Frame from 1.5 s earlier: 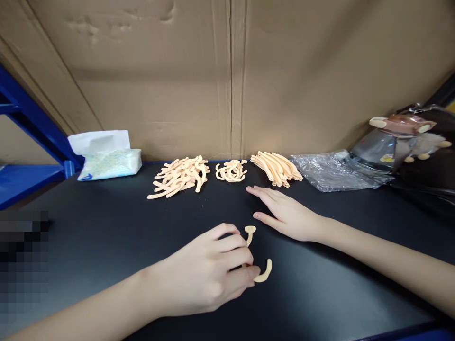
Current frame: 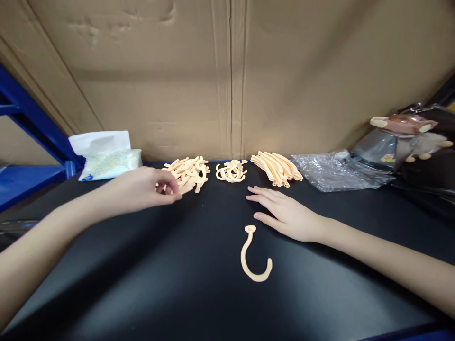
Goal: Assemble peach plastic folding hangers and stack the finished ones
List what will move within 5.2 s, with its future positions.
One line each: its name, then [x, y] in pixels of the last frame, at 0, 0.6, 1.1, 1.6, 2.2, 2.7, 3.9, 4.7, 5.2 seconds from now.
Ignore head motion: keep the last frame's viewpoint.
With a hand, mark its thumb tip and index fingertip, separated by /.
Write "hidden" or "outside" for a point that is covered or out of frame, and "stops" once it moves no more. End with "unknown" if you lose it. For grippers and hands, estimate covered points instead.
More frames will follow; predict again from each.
peach notched hanger end piece: [174, 194] [241, 259] [246, 264] stops
peach notched hanger end piece: hidden hidden [173, 179] [172, 175] [210, 195] [228, 238] [229, 244] stops
left hand: [181, 198]/[175, 200] [233, 272]/[225, 268] [180, 179]/[177, 180] [173, 177]/[174, 172] [213, 192]/[211, 195] [232, 237]/[229, 239] [215, 208]/[199, 217] stops
right hand: [255, 217]/[246, 200] [255, 217]/[246, 200] [255, 217]/[246, 201] [255, 217]/[246, 200] [255, 217]/[247, 199] [255, 216]/[247, 199] [270, 177]/[274, 177] [271, 178]/[275, 180] [255, 170]/[262, 168]

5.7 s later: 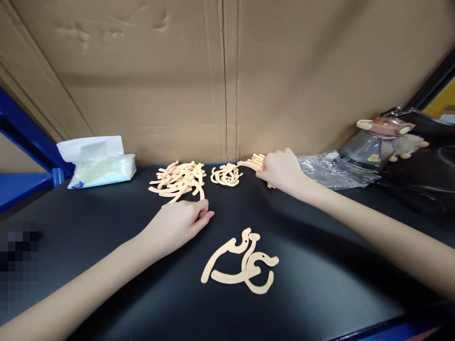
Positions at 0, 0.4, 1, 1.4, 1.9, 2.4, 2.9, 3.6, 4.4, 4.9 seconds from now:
peach plastic hanger hook: [252, 267] [252, 267] [252, 267] [252, 267] [252, 267] [252, 267] [252, 267] [252, 267] [251, 264] [251, 256]
peach notched hanger end piece: [247, 271] [247, 271] [247, 271] [247, 271] [247, 271] [247, 271] [247, 271] [247, 271] [247, 271] [242, 257]
curved peach hanger arm: [255, 167] [243, 213] [242, 222] [242, 222] [242, 222] [242, 222] [242, 222] [242, 217] stops
curved peach hanger arm: hidden hidden [260, 169] [260, 170] [257, 172] [240, 205] [243, 213] stops
left hand: [211, 212]/[196, 222] [217, 206]/[208, 213] [222, 220]/[221, 221] [223, 219]/[221, 220] [223, 220]/[222, 219] [204, 204]/[213, 205] [220, 222]/[223, 212] [222, 217]/[219, 212] [241, 265]/[249, 252] [233, 263]/[248, 248]
right hand: [260, 171]/[266, 174] [251, 216]/[256, 217] [272, 182]/[290, 190] [274, 181]/[285, 192] [278, 179]/[285, 189] [265, 208]/[275, 213] [265, 203]/[279, 214] [266, 212]/[273, 223] [255, 239]/[255, 237] [255, 232]/[256, 230]

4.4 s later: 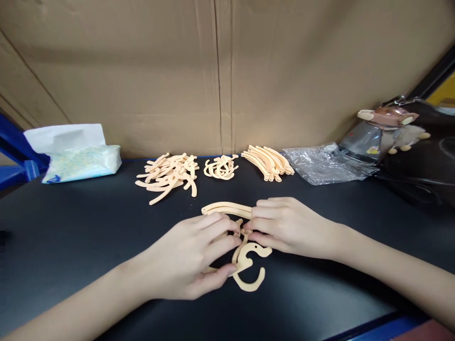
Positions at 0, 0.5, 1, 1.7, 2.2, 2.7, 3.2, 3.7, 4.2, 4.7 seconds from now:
peach plastic hanger hook: [244, 266] [244, 256] [245, 220] [258, 258] [258, 258] [259, 261] [244, 262] [242, 202] [236, 209] [228, 208]
peach notched hanger end piece: [241, 260] [234, 259] [235, 245] [237, 248] [232, 228] [202, 304] stops
curved peach hanger arm: [234, 211] [234, 211] [234, 211] [234, 211] [234, 211] [234, 211] [233, 215] [233, 220] [235, 227] [242, 227]
left hand: [234, 265]/[243, 251] [226, 264]/[241, 247] [222, 258]/[240, 247] [227, 244]/[233, 244] [220, 230]/[219, 237] [207, 223]/[196, 236] [210, 214]/[210, 211] [205, 204]/[204, 207] [213, 200]/[211, 198] [223, 202]/[220, 191]
right hand: [249, 236]/[249, 234] [249, 230]/[251, 227] [255, 198]/[255, 199] [257, 209]/[249, 200] [253, 217]/[246, 219] [251, 244]/[243, 248] [252, 234]/[257, 239] [248, 210]/[253, 219] [243, 212]/[252, 225] [236, 215]/[238, 228]

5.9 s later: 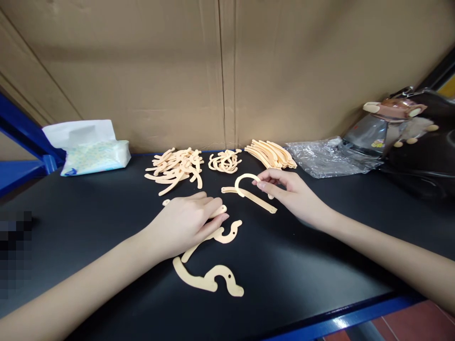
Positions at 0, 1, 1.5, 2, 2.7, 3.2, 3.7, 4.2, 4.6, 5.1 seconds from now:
peach plastic hanger hook: [250, 182] [273, 155] [267, 167] [239, 179] [236, 182] [228, 191] [230, 199] [234, 197] [239, 196] [239, 195]
curved peach hanger arm: [203, 211] [204, 212] [204, 212] [204, 212] [207, 221] [208, 219] [210, 215] stops
left hand: [225, 214]/[209, 224] [347, 284]/[350, 276] [245, 215]/[242, 215] [228, 212]/[220, 213] [228, 218]/[220, 218] [230, 219]/[221, 219] [231, 218]/[220, 219] [231, 220]/[225, 221] [233, 221]/[229, 224] [235, 218]/[227, 222]
right hand: [256, 182]/[257, 190] [279, 157]/[281, 164] [267, 178]/[273, 167] [240, 192]/[236, 189] [237, 212]/[230, 186] [235, 212]/[228, 200] [236, 214]/[227, 201] [236, 223]/[234, 213] [235, 222]/[234, 219] [235, 216]/[229, 206]

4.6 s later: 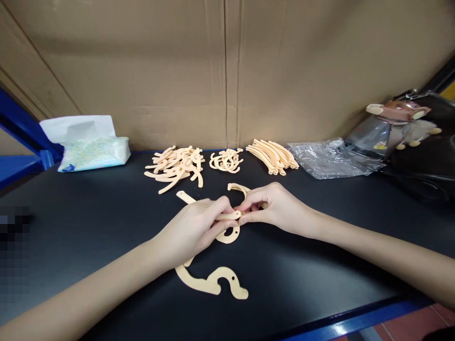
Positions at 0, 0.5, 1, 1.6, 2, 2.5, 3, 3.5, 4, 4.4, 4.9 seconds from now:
peach plastic hanger hook: [240, 195] [241, 194] [239, 188] [237, 185] [214, 174] [209, 173] [216, 180] [225, 190] [223, 191] [222, 186] [218, 181]
curved peach hanger arm: [214, 215] [213, 214] [210, 215] [200, 216] [188, 220] [185, 224] [187, 229] [187, 236] [185, 245] [186, 243] [190, 237]
curved peach hanger arm: [245, 189] [245, 189] [245, 189] [245, 189] [252, 191] [261, 211] [253, 208] stops
left hand: [234, 221]/[230, 224] [236, 218]/[227, 222] [232, 216]/[232, 213] [230, 208]/[227, 213] [219, 198]/[215, 196] [219, 195]/[211, 200] [220, 199]/[221, 202] [222, 204]/[227, 212] [226, 208]/[229, 213] [228, 210]/[227, 214] [231, 209]/[229, 208]
right hand: [236, 223]/[235, 219] [236, 216]/[230, 206] [235, 214]/[239, 212] [241, 207]/[240, 210] [250, 196]/[251, 193] [250, 196]/[247, 195] [243, 212]/[244, 212] [241, 219]/[234, 215] [239, 220]/[235, 219] [237, 219]/[237, 219] [237, 214]/[236, 215]

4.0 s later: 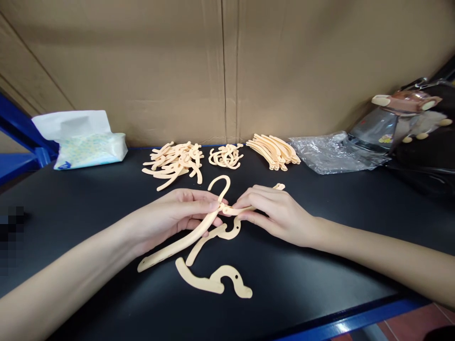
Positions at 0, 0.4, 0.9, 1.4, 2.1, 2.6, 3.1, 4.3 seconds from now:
peach plastic hanger hook: [223, 188] [221, 183] [217, 177] [246, 154] [253, 170] stops
peach notched hanger end piece: [218, 232] [218, 232] [218, 232] [218, 232] [218, 232] [218, 232] [218, 232] [228, 225]
curved peach hanger arm: [183, 243] [184, 242] [188, 235] [218, 192] [228, 201] [229, 203] [231, 200] [231, 200]
curved peach hanger arm: [252, 207] [252, 208] [254, 207] [269, 188] [268, 194] [269, 193] hidden [285, 196]
left hand: [226, 205]/[229, 210] [228, 207]/[227, 211] [231, 205]/[229, 205] [218, 197]/[219, 192] [220, 204]/[226, 201] [221, 204]/[230, 203] [239, 246]/[227, 225] [220, 225]/[240, 224]
right hand: [240, 217]/[235, 216] [238, 216]/[237, 216] [238, 211]/[236, 212] [253, 182]/[253, 175] [259, 191]/[262, 192] [263, 188]/[266, 187] [262, 187]/[258, 193] [258, 186]/[247, 186]

